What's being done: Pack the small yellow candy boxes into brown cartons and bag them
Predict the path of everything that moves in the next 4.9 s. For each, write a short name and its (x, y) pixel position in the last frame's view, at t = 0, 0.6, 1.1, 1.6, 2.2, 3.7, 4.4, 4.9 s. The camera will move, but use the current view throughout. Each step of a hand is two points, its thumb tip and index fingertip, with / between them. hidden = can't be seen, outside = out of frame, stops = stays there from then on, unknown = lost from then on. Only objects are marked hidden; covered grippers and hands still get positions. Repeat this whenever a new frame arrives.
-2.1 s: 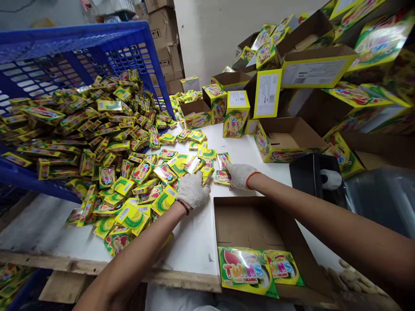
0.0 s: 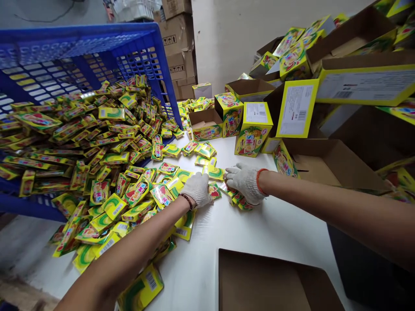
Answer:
stack of yellow candy boxes: (239, 197) (244, 201) (236, 202) (230, 203) (246, 210) outside stops
small yellow candy box: hidden hidden hidden hidden (160, 209) (185, 218) outside hidden
left hand: (212, 201)/(207, 184) (207, 190)/(201, 180) (215, 182)/(215, 185) (223, 190)/(218, 178) (214, 209)/(216, 201) (186, 223)/(188, 215) outside outside
right hand: (251, 200)/(230, 190) (248, 208)/(232, 183) (236, 219)/(232, 197) (231, 227)/(224, 182) (244, 226)/(239, 189) (255, 277)/(251, 274) (260, 238)/(266, 237) unknown

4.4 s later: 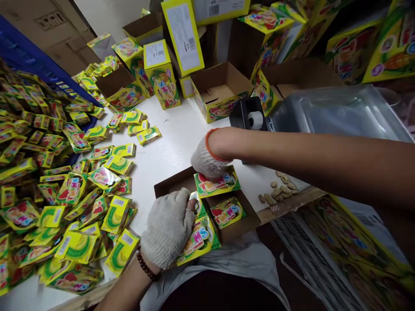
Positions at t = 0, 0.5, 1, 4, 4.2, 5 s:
stack of yellow candy boxes: hidden hidden hidden (155, 138) (168, 157) (164, 160)
left hand: (191, 200)/(189, 206) (187, 204)/(188, 203) (185, 209)/(188, 192) (131, 169)/(133, 155) (98, 184)/(109, 172) (143, 144)/(152, 145)

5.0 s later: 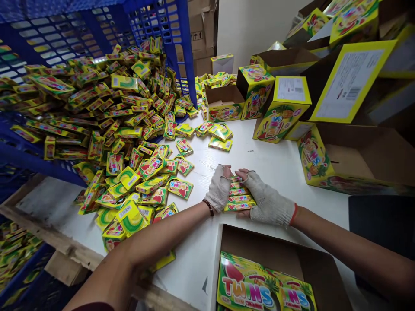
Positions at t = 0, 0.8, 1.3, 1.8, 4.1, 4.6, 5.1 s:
stack of yellow candy boxes: (239, 194) (264, 267) (255, 256) (257, 256) (245, 239) stops
small yellow candy box: hidden hidden hidden hidden (188, 179) (337, 278) (291, 265)
left hand: (228, 165)/(231, 169) outside/(266, 293) outside outside (189, 189)/(190, 170) (285, 309)/(273, 242) outside/(267, 264)
right hand: (237, 210)/(231, 171) (282, 296)/(249, 231) (263, 261)/(238, 236) (252, 254)/(244, 253) (300, 266)/(282, 252) (373, 287)/(346, 268) (305, 265)/(286, 240)

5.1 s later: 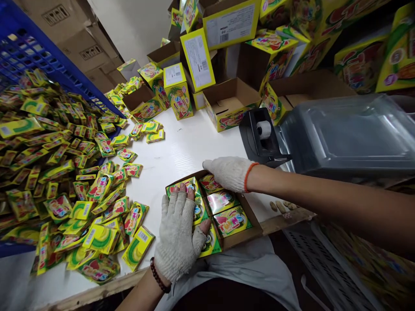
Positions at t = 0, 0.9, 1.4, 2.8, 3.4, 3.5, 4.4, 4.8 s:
small yellow candy box: hidden hidden hidden (92, 218) (230, 220) (231, 224) stops
small yellow candy box: (138, 248) (138, 248) (138, 248) (138, 248) (142, 240) (142, 239) (181, 203) (222, 202)
left hand: (204, 218)/(193, 191) (203, 218)/(193, 190) (202, 219)/(192, 191) (79, 230)/(89, 220) (144, 255)/(141, 245) (142, 255)/(140, 241) (180, 211)/(173, 187) (166, 209)/(165, 194)
right hand: (214, 177)/(207, 172) (215, 180)/(210, 178) (212, 182)/(212, 183) unknown

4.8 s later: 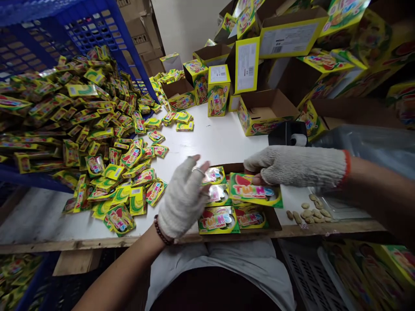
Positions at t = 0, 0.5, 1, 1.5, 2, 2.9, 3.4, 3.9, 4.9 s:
small yellow candy box: (255, 190) (248, 193) (242, 196) (242, 196) (242, 196) (242, 196) (242, 196) (242, 196) hidden
small yellow candy box: (156, 192) (156, 192) (161, 186) (195, 175) (237, 175) stops
small yellow candy box: hidden hidden hidden hidden hidden (124, 193) (140, 174) (181, 191) (253, 221)
left hand: (204, 183)/(209, 169) (161, 204)/(157, 198) (159, 199)/(163, 186) (184, 185)/(188, 162) (223, 199)/(210, 174) (135, 197)/(121, 190) (138, 180)/(142, 178) (168, 198)/(158, 181) (193, 204)/(180, 168)

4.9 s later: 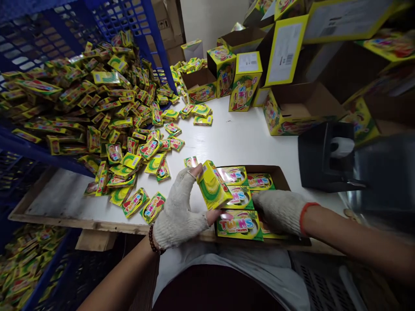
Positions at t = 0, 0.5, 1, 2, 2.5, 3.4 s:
small yellow candy box: (213, 185) (266, 182) (263, 201) stops
small yellow candy box: (191, 162) (191, 162) (195, 163) (273, 174) (256, 178) hidden
small yellow candy box: (153, 208) (153, 208) (153, 208) (153, 208) (153, 208) (165, 195)
left hand: (214, 205)/(201, 165) (224, 175)/(231, 170) (199, 169)/(187, 155) (240, 191)/(235, 167) (215, 191)/(215, 173) (169, 199)/(163, 182)
right hand: (266, 219)/(258, 213) (284, 180)/(275, 187) (266, 202)/(253, 193) (279, 171)/(278, 171) (261, 173)/(260, 175) (258, 193)/(238, 190)

